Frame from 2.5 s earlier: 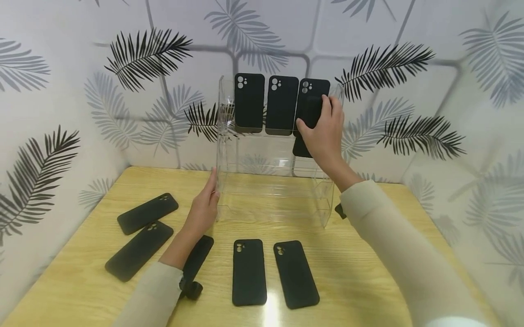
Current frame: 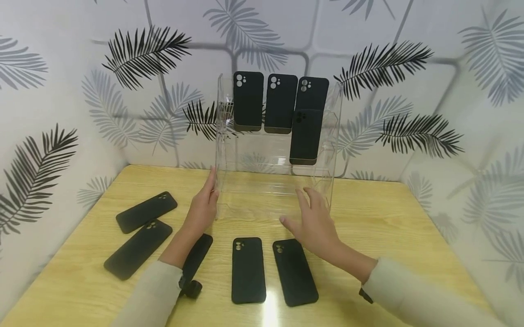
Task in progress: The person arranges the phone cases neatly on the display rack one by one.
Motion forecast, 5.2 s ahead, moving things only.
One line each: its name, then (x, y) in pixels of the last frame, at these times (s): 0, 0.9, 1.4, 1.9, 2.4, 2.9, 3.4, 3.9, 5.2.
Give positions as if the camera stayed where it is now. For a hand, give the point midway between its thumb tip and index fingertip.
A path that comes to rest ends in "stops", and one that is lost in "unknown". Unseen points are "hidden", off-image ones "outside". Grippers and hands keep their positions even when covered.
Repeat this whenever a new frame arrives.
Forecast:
black phone case: (296, 272) (295, 273) (296, 272) (293, 253) (292, 229) (288, 201) (282, 170) (279, 141) (276, 135)
right hand: (289, 200) (279, 244) (283, 244) (284, 228) (283, 207) (281, 181) (278, 153) (276, 126) (272, 120)

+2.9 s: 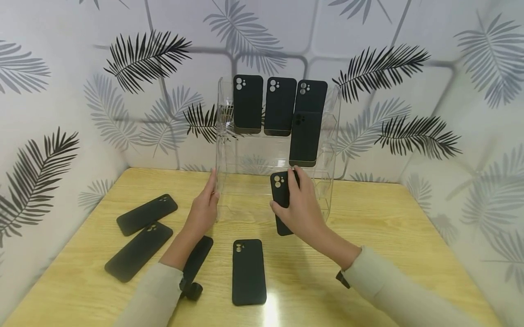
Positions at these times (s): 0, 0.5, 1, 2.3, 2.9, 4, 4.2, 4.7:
black phone case: (287, 203) (282, 172) (279, 143) (275, 137) stops
right hand: (281, 183) (278, 155) (276, 128) (272, 122) (271, 125) (255, 201) (249, 220) (243, 245)

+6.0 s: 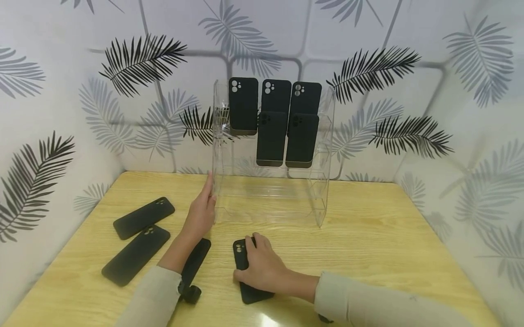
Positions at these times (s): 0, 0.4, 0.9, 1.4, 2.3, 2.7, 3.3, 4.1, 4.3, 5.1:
black phone case: (253, 270) (251, 254) (254, 226) (253, 194) (248, 145) (245, 132) (244, 131) (242, 136) stops
right hand: (245, 246) (246, 232) (250, 206) (249, 177) (245, 133) (244, 120) (240, 119) (238, 125) (239, 125) (265, 134)

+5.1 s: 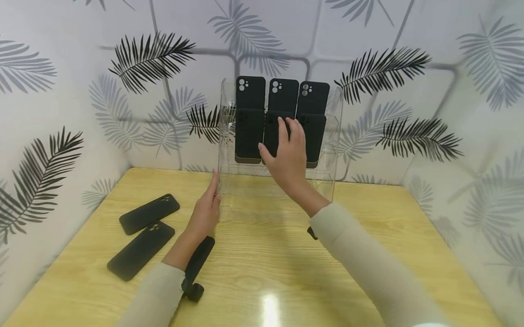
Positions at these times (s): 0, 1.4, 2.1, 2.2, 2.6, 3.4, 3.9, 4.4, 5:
black phone case: (194, 263) (194, 263) (194, 263) (194, 263) (194, 263) (190, 265) (190, 264) (192, 261) (212, 223)
left hand: (225, 181) (224, 181) (223, 187) (221, 194) (215, 224) (216, 243) (215, 241) (216, 234) (227, 199)
right hand: (272, 134) (331, 170) stops

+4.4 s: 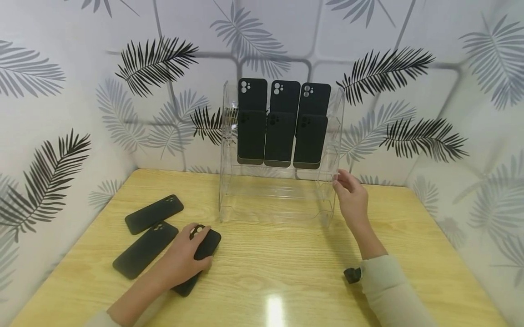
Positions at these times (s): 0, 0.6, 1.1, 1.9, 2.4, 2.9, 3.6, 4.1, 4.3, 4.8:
black phone case: (194, 260) (213, 222) (239, 197) (287, 170) (301, 164) (306, 170) stops
left hand: (218, 234) (229, 199) (250, 176) (293, 153) (306, 150) (312, 154) (308, 150) (285, 159) (274, 168) (245, 196)

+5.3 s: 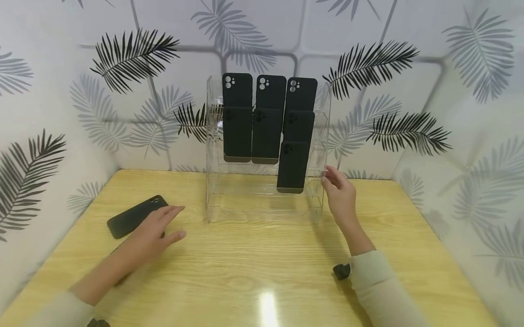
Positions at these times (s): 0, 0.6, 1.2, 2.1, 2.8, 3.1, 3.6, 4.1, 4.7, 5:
black phone case: (130, 255) (131, 255) (133, 255) (160, 229) (208, 190) (235, 175) (252, 160) (259, 158) (263, 166) (264, 166)
left hand: (194, 214) (169, 226) (169, 231) (191, 205) (230, 171) (251, 156) (264, 139) (269, 138) (275, 146) (276, 146)

